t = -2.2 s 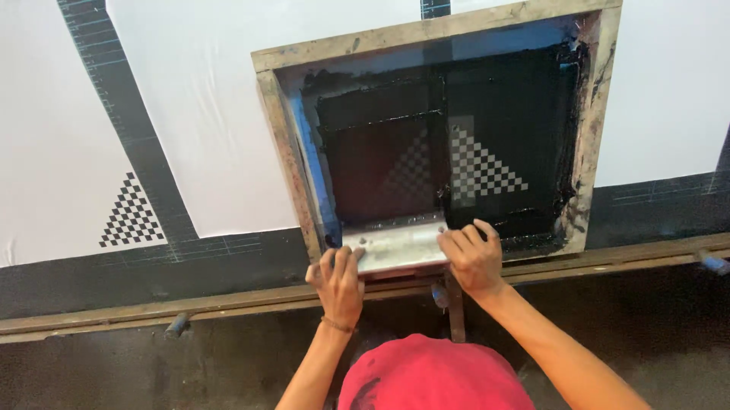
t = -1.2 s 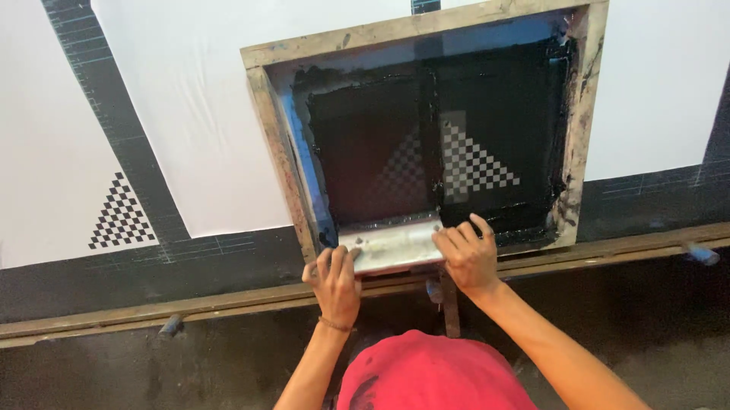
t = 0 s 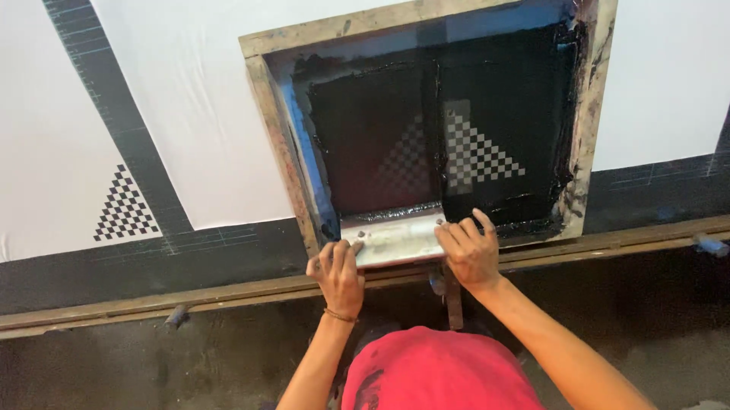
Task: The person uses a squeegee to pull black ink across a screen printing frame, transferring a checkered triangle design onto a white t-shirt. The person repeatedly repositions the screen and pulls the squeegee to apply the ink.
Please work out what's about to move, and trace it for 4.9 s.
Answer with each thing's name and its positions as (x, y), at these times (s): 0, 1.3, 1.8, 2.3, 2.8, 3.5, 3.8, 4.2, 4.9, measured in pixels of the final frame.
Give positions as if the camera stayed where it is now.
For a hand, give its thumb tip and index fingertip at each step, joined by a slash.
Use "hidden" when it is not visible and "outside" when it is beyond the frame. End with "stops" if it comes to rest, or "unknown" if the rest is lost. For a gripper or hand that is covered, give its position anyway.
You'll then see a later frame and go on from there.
metal-handled squeegee: (396, 238) (402, 269) (403, 271) (409, 270) stops
left hand: (343, 260)/(360, 248) (299, 237)/(294, 223) (298, 238)/(294, 226) (302, 235)/(298, 223) (296, 238)/(295, 223) (301, 234)/(297, 221) stops
right hand: (438, 233)/(439, 233) (605, 193)/(595, 181) (599, 189)/(581, 177) (610, 186)/(592, 178) (606, 190)/(590, 173) (603, 188)/(588, 176) (600, 189)/(584, 179) (601, 189)/(589, 178) (597, 190)/(591, 173)

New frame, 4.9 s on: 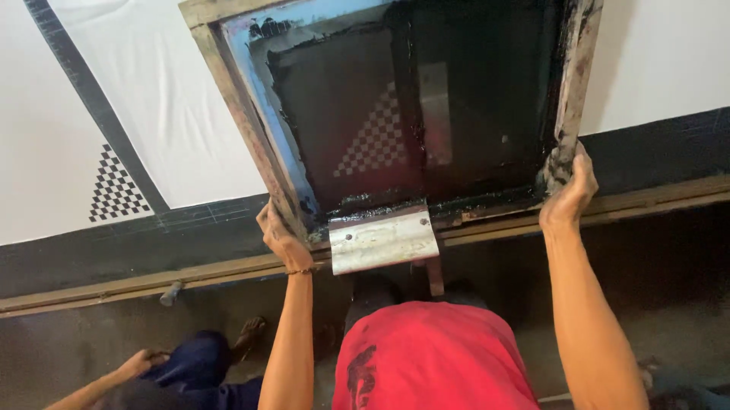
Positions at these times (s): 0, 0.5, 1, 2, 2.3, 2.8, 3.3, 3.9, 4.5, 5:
metal-handled squeegee: (383, 240) (383, 239) (383, 241) (379, 202) (378, 206) (359, 158) (357, 104) (379, 202) (353, 112) (374, 210)
left hand: (269, 214)/(272, 197) (266, 217)/(274, 199) (365, 271)/(341, 245) (344, 225)/(331, 218) (344, 227)/(335, 217) (312, 179)/(305, 168) (294, 124)/(302, 117) (340, 216)/(340, 211) (297, 133)/(304, 129) (324, 227)/(332, 221)
right hand: (580, 157)/(576, 137) (575, 152)/(576, 142) (417, 276)/(417, 233) (421, 191)/(430, 190) (417, 203)/(425, 197) (379, 174)/(411, 159) (399, 94)/(407, 102) (427, 208)/(421, 206) (409, 98)/(408, 106) (414, 202)/(418, 197)

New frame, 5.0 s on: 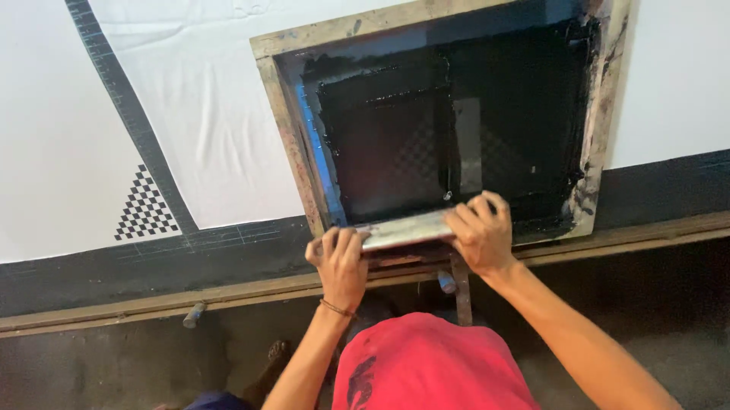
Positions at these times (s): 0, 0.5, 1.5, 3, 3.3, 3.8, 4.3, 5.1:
metal-handled squeegee: (405, 231) (392, 135) (389, 107) (410, 261) stops
left hand: (357, 245)/(366, 238) (339, 143)/(350, 143) (323, 127)/(341, 115) (371, 282)/(357, 261) (310, 244)/(302, 225) (312, 234)/(304, 220) (311, 233)/(307, 217) (306, 232)/(303, 218)
right hand: (446, 224)/(450, 219) (442, 120)/(444, 127) (444, 86)/(442, 93) (442, 290)/(456, 254) (568, 197)/(575, 180) (621, 181)/(604, 168) (630, 177)/(604, 163) (620, 176)/(596, 158)

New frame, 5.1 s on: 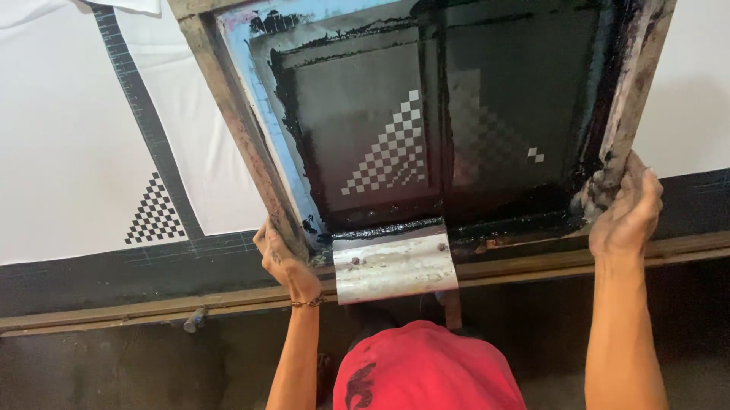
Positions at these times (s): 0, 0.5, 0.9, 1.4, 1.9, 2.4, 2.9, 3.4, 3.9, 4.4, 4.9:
left hand: (268, 235)/(267, 216) (185, 197)/(237, 177) (266, 230)/(269, 213) (266, 230)/(277, 218) (270, 225)/(278, 216) (267, 227)/(269, 213) (271, 227)/(279, 217) (275, 224)/(274, 210) stops
right hand: (651, 172)/(622, 145) (646, 165)/(621, 142) (647, 171)/(626, 148) (647, 169)/(624, 147) (648, 167)/(628, 147) (648, 170)/(629, 149) (652, 168)/(628, 146) (652, 162)/(638, 145) (650, 170)/(635, 149) (649, 168)/(626, 147) (647, 167)/(624, 148)

